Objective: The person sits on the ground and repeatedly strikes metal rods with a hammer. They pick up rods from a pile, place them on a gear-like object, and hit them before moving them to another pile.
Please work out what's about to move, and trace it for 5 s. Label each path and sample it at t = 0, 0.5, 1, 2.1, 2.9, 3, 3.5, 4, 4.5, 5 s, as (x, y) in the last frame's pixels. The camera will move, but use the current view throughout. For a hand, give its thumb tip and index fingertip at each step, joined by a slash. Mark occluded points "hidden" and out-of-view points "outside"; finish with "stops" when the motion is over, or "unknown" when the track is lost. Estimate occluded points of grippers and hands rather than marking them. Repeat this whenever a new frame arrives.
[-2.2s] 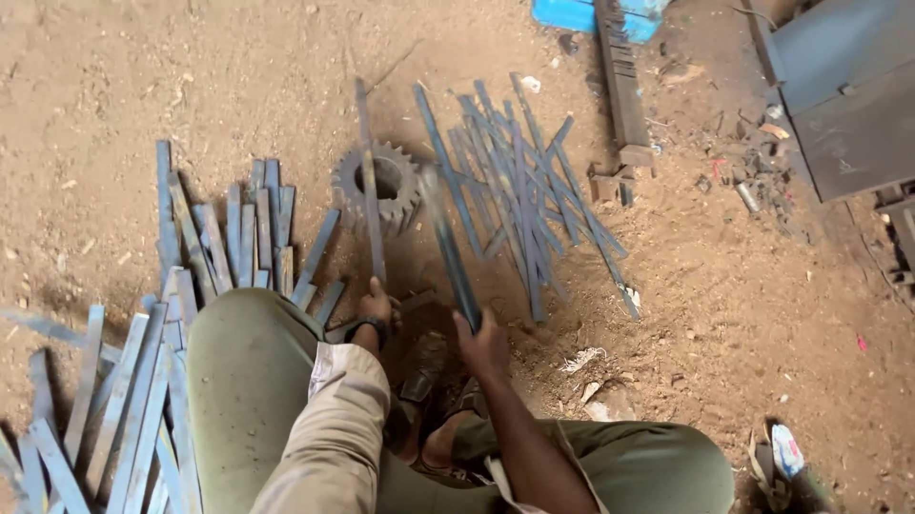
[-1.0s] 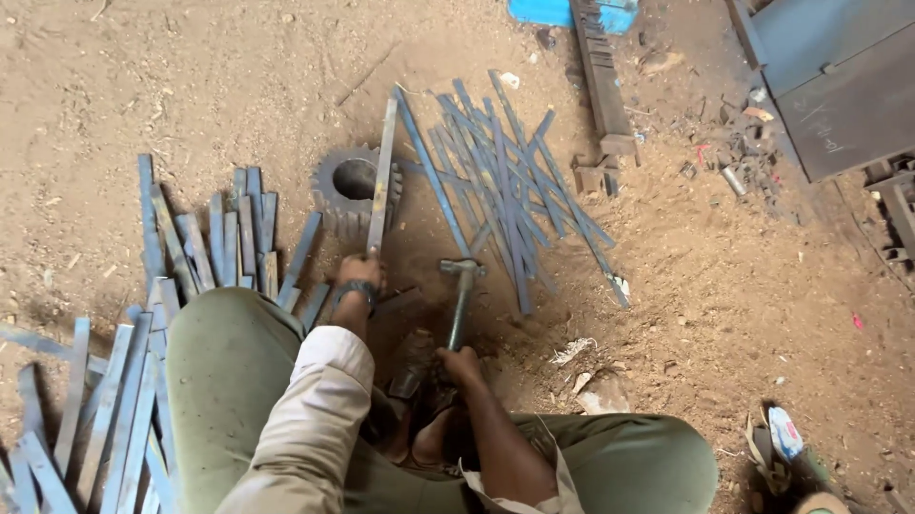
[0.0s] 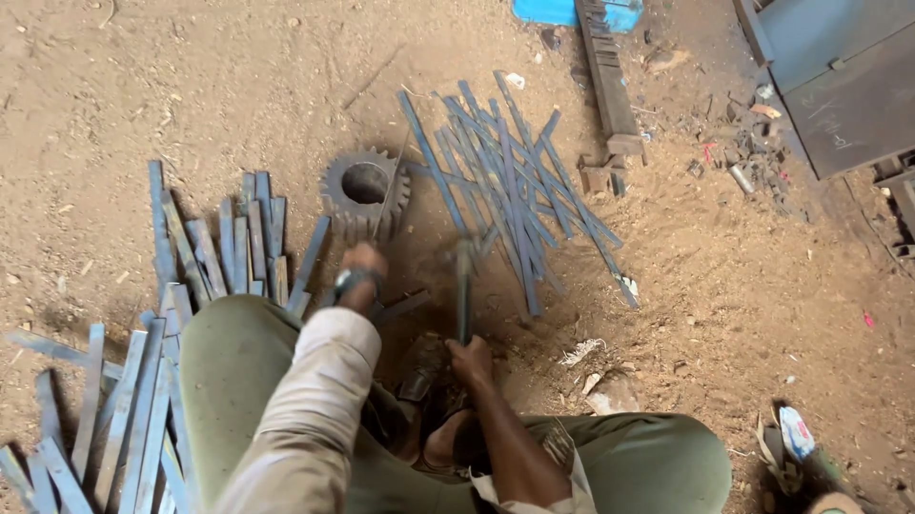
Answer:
metal hammer: (463, 293) (543, 227) (450, 247) (467, 275) (426, 192) (435, 193) (468, 286) (466, 287) (464, 289) (452, 222)
flat steel strip: (390, 186) (369, 205) (359, 199) (381, 199) (390, 222) (389, 208) (380, 193) (385, 205) (380, 202) (360, 181)
left hand: (372, 253)/(368, 253) (349, 281)/(342, 293) (355, 286)/(356, 300) (394, 285)/(398, 294) (399, 306)/(401, 317) (397, 305)/(402, 320) (388, 278)/(401, 294) (389, 247)/(415, 252) (391, 242)/(409, 244) (358, 294)/(344, 290)
right hand: (447, 336)/(459, 340) (447, 243)/(463, 238) (443, 314)/(461, 303) (446, 322)/(451, 326) (441, 270)/(463, 251) (454, 283)/(475, 267) (463, 312)/(459, 327) (456, 318)/(455, 330) (461, 311)/(455, 322) (435, 287)/(441, 283)

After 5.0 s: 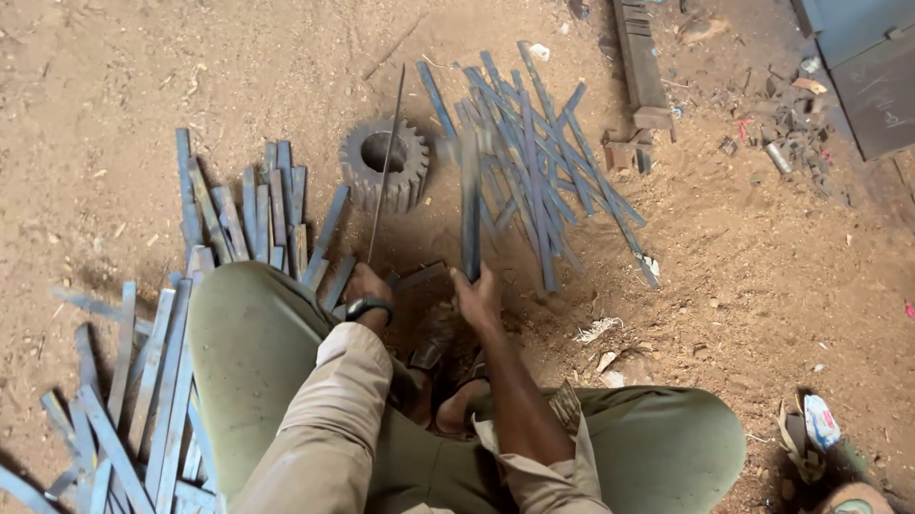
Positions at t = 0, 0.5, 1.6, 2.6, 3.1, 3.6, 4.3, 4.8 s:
metal hammer: (470, 207) (419, 176) (492, 273) (488, 288) (484, 261) (437, 176) (493, 280) (484, 277)
flat steel strip: (386, 168) (388, 173) (459, 185) (385, 170) (382, 167) (390, 172) (390, 164) (390, 145)
left hand: (380, 277)/(367, 272) (379, 278)/(368, 283) (478, 261)/(472, 251) (389, 192)/(416, 197) (396, 281)/(386, 276) (392, 279)/(387, 279) (390, 196)/(420, 207) (393, 164)/(426, 181)
right hand: (452, 270)/(458, 267) (429, 241)/(452, 231) (472, 305)/(468, 315) (474, 322)/(474, 327) (468, 308)/(477, 317) (429, 261)/(456, 239) (479, 322)/(493, 329) (467, 322)/(488, 327)

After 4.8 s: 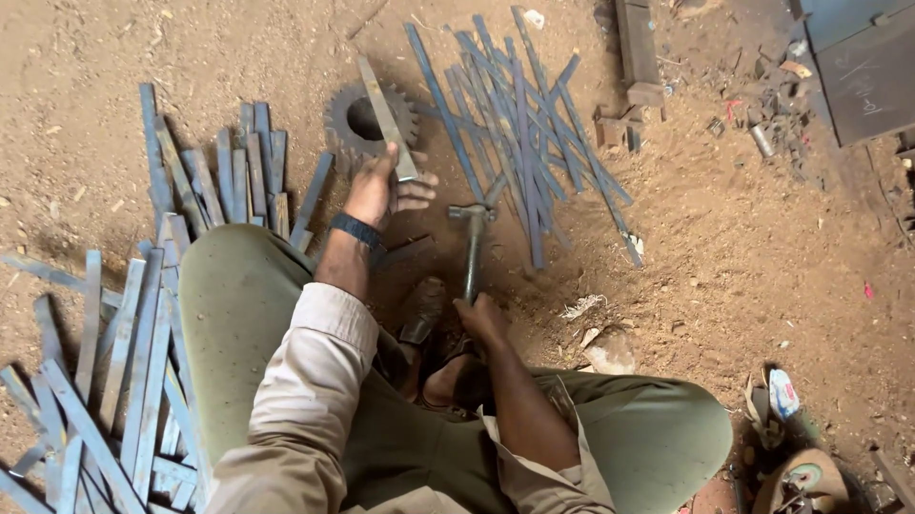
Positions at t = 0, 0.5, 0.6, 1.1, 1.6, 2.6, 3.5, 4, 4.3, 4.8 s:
metal hammer: (473, 254) (474, 263) (470, 279) (459, 258) (464, 253) (469, 268) (470, 268) (468, 258) (495, 153) (431, 107)
flat steel strip: (385, 117) (459, 118) (522, 139) hidden hidden hidden hidden hidden hidden hidden
flat steel strip: hidden hidden hidden hidden (201, 304) (337, 151) (363, 108) (372, 148) stops
left hand: (388, 138)/(422, 157) (498, 183)/(495, 181) (572, 207)/(535, 211) (151, 215)/(116, 217) (218, 424)/(183, 432) (320, 239)/(300, 250) (363, 114)/(405, 133) (361, 251)/(359, 249) (359, 261)/(356, 258) (356, 282)/(351, 278)
right hand: (455, 300)/(476, 304) (449, 312)/(466, 313) (450, 314)/(466, 316) (443, 312)/(458, 311) (456, 307)/(468, 303) (460, 319)/(476, 304) (460, 320)/(475, 314) (457, 299)/(474, 292) (461, 228)/(469, 217) (435, 204)/(457, 180)

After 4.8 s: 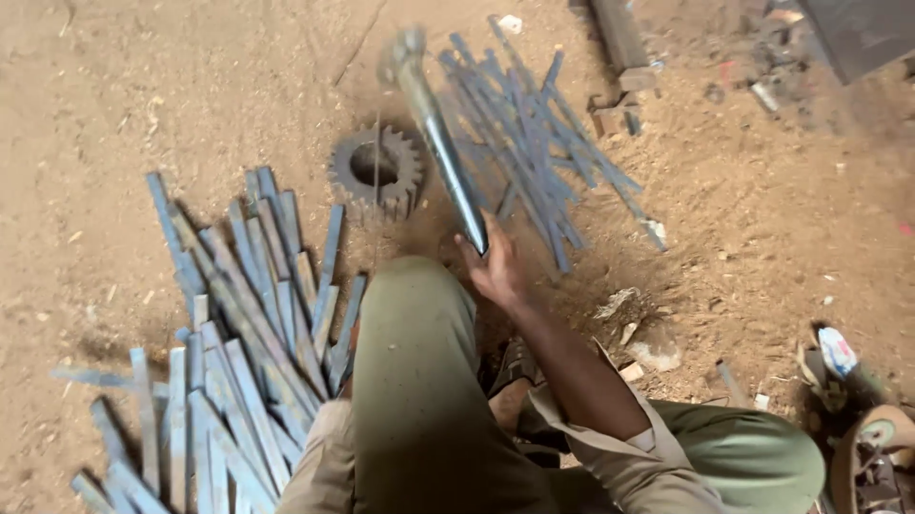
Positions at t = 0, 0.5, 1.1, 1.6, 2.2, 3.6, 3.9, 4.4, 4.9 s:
metal hammer: (439, 143) (444, 161) (481, 241) (523, 358) (521, 275) (507, 254) (536, 127) (493, 203) (502, 279)
flat steel strip: (377, 178) (358, 174) (334, 168) (389, 46) hidden hidden hidden hidden hidden
flat steel strip: hidden hidden hidden hidden (389, 128) (395, 138) (396, 173) (390, 157) (374, 181)
left hand: (385, 314)/(379, 310) (377, 352)/(370, 348) (348, 322)/(339, 319) (398, 193)/(396, 187) (389, 202)/(378, 193) (387, 242)/(380, 244) (383, 260)/(374, 255) (376, 271)/(365, 271) (383, 299)/(357, 295)
right hand: (460, 238)/(477, 210) (478, 208)/(474, 202) (512, 302)/(518, 284) (541, 401)/(549, 384) (529, 320)/(534, 292) (513, 301)/(519, 308) (514, 228)/(505, 226) (506, 273)/(507, 276) (512, 321)/(528, 315)

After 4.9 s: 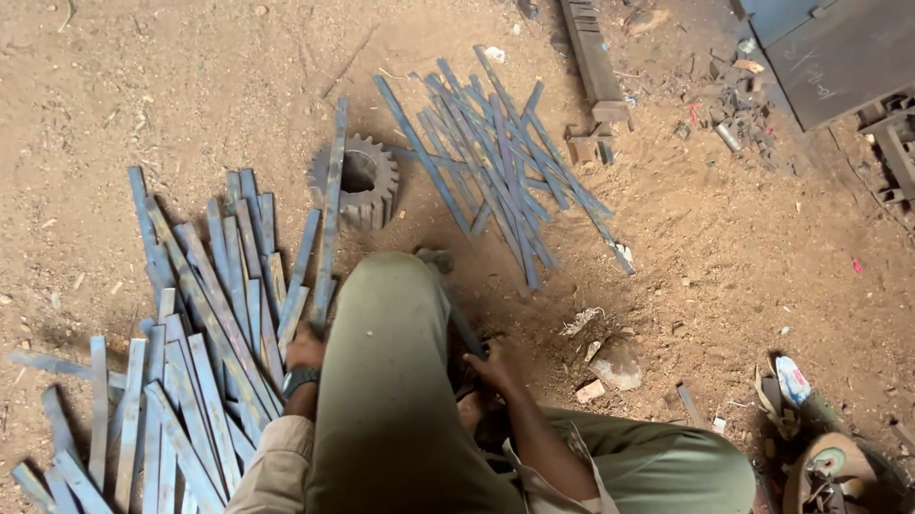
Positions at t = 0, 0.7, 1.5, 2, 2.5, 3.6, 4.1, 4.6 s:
metal hammer: (457, 314) (460, 322) hidden hidden hidden (464, 308) (457, 302) (460, 295)
flat steel strip: (332, 214) (463, 162) (441, 147) stops
flat steel strip: hidden hidden (217, 319) (217, 332) (192, 351) (370, 156) (375, 149) (375, 166)
left hand: (336, 332)/(310, 328) (437, 224)/(422, 234) (294, 488)/(255, 499) (307, 447)/(256, 451) (250, 422)/(246, 448) (371, 170)/(395, 182) (372, 160)/(385, 177) (379, 200)/(387, 198)
right hand: (465, 358)/(483, 351) (461, 355)/(485, 340) (470, 333)/(472, 335) (463, 349)/(475, 334) (464, 342)/(477, 331) (470, 350)/(491, 334) (470, 351)/(485, 334) (467, 336)/(485, 331)

